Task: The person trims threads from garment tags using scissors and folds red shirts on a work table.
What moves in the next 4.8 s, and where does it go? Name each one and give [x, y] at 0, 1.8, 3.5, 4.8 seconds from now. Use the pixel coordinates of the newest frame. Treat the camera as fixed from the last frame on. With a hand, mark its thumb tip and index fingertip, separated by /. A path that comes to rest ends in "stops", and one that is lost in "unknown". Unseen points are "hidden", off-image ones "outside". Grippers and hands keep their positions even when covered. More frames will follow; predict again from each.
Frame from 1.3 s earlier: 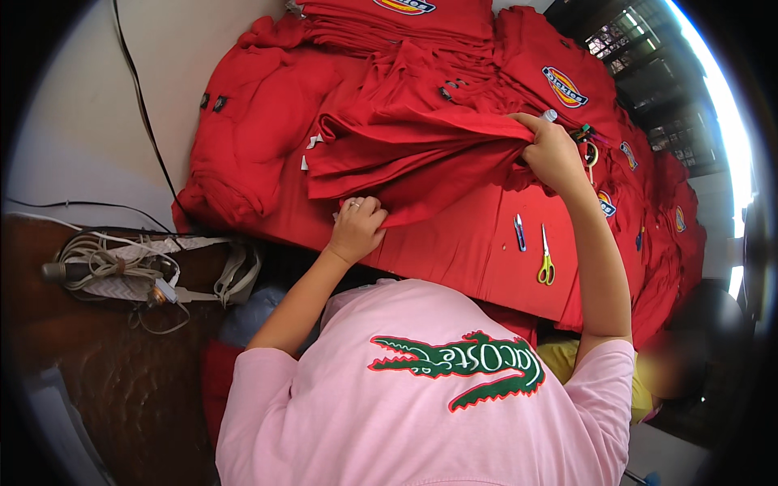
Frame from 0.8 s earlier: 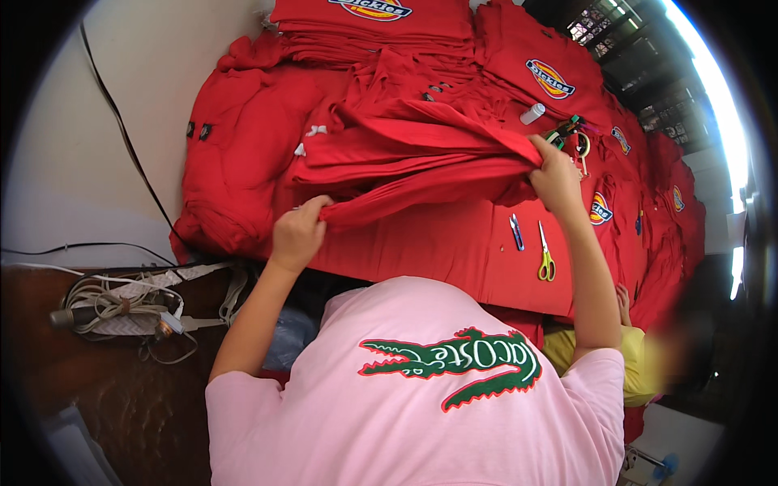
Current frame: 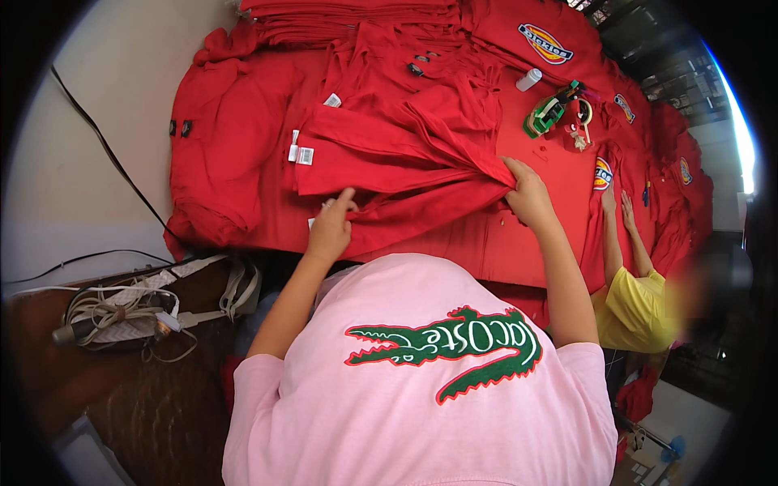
stack of red shirts: [401, 158] [437, 105] hidden [436, 162]
left hand: [345, 220]/[359, 196] outside unknown
right hand: [512, 191]/[502, 160] [561, 7]/[565, 9] unknown

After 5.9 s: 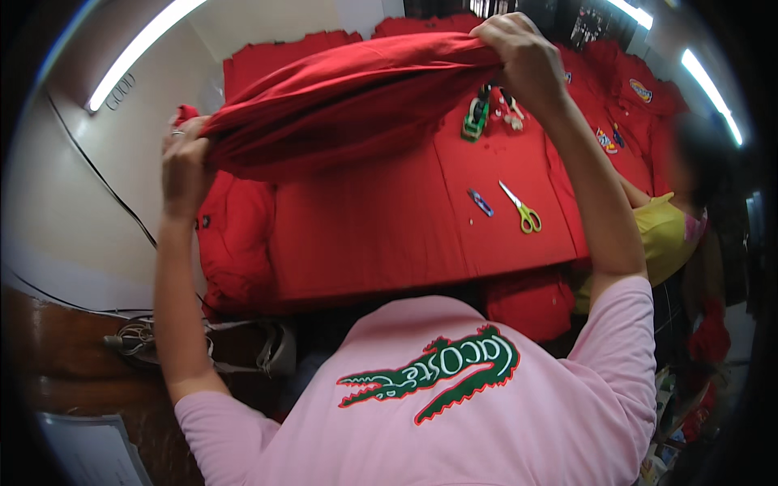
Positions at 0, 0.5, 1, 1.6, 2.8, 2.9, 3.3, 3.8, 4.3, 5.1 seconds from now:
stack of red shirts: [346, 103] [363, 139] [347, 94] [375, 225] [374, 194] [372, 193] [362, 188] [353, 182] [348, 193] [354, 195]
left hand: [204, 151]/[212, 138] [147, 97]/[166, 67] unknown
right hand: [501, 55]/[481, 37] outside [536, 24]/[527, 5] [482, 264]/[444, 291] [480, 335]/[488, 346] [475, 312]/[485, 325] [462, 305]/[473, 303] [476, 207]/[463, 211] [471, 244]/[471, 246] [461, 278]/[468, 282]

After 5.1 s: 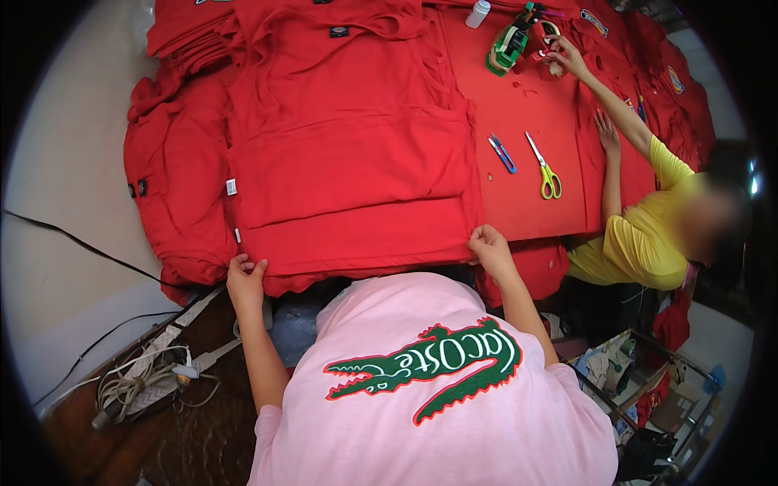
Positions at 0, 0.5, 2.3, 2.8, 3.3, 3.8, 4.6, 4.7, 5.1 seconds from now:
stack of red shirts: [350, 156] [363, 151] [391, 150] [387, 151] [377, 152] [369, 149] [374, 153] [374, 153] [345, 166]
yellow-handled scissors: [546, 170] [546, 170] [459, 216] [458, 214] [457, 205] [454, 199] [453, 117] [500, 90] [481, 218]
left hand: [260, 259]/[250, 263] [363, 276]/[355, 252] [427, 192]/[420, 153] [433, 188]/[422, 141] [426, 169]/[418, 141] [426, 173]/[415, 143] [407, 190]/[416, 169] [367, 202]/[372, 178] [240, 276]/[240, 268]
right hand: [465, 239]/[472, 243] [459, 239]/[462, 250] [457, 249]/[474, 241] [456, 245]/[471, 239] [454, 235]/[471, 228] [453, 227]/[467, 224] [449, 129]/[462, 120] [478, 99]/[490, 98] [476, 232]/[483, 234]

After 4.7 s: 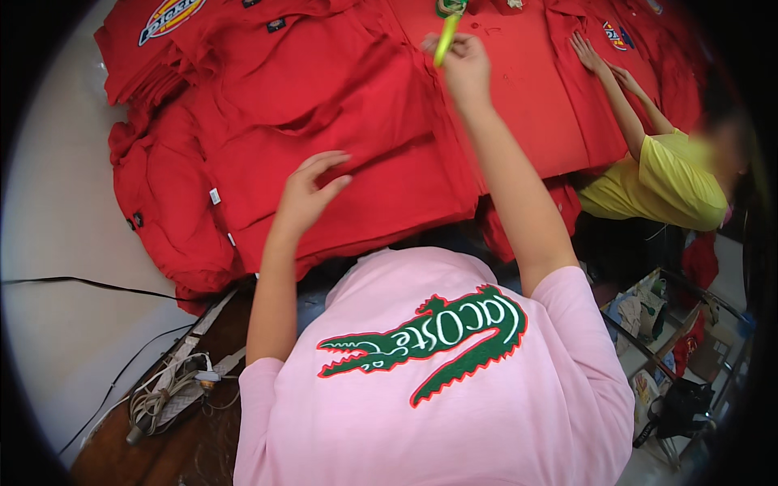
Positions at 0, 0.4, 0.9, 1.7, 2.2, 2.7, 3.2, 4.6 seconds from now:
stack of red shirts: [331, 134] [314, 149] [322, 151] [319, 147] [321, 139] [320, 134] [324, 137] [328, 151]
yellow-handled scissors: [447, 33] [469, 169] [473, 171] [466, 75] [507, 135] [477, 183] [484, 188] [509, 139]
left hand: [340, 179]/[338, 154] [245, 276]/[244, 270] [260, 263]/[254, 264] [190, 226]/[187, 222] [246, 253]/[247, 253] [269, 268]/[259, 273] [271, 276]/[268, 282] [220, 272]/[220, 267]
right hand: [426, 47]/[441, 43] [465, 186]/[474, 187] [472, 193]/[477, 189] [453, 97]/[452, 95] [489, 158]/[491, 155] [474, 208]/[482, 203] [478, 212]/[483, 207] [497, 160]/[496, 155]

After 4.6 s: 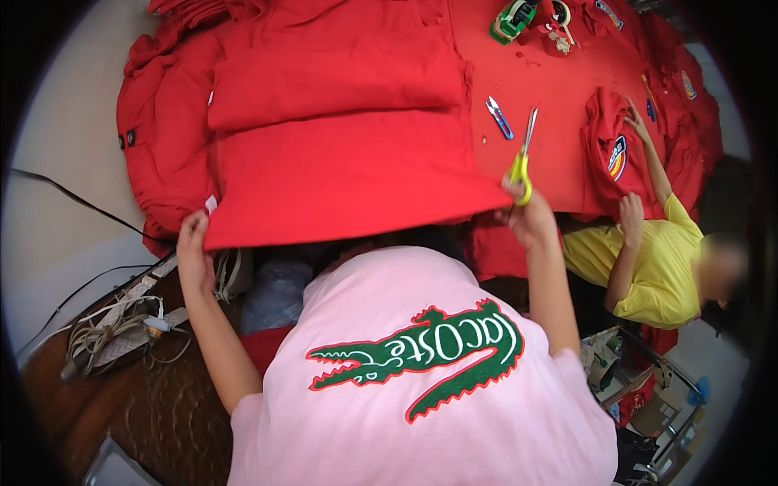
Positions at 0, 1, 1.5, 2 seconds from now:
stack of red shirts: [346, 122] [342, 109] stops
yellow-handled scissors: [523, 162] [478, 198] [490, 203] [510, 198]
left hand: [198, 214]/[199, 210] [259, 236]/[254, 226] [251, 231]/[256, 238] [253, 157]/[245, 160]
right hand: [507, 178]/[506, 174] [465, 216]/[475, 214] [477, 222]/[483, 216] [493, 211]/[499, 210]

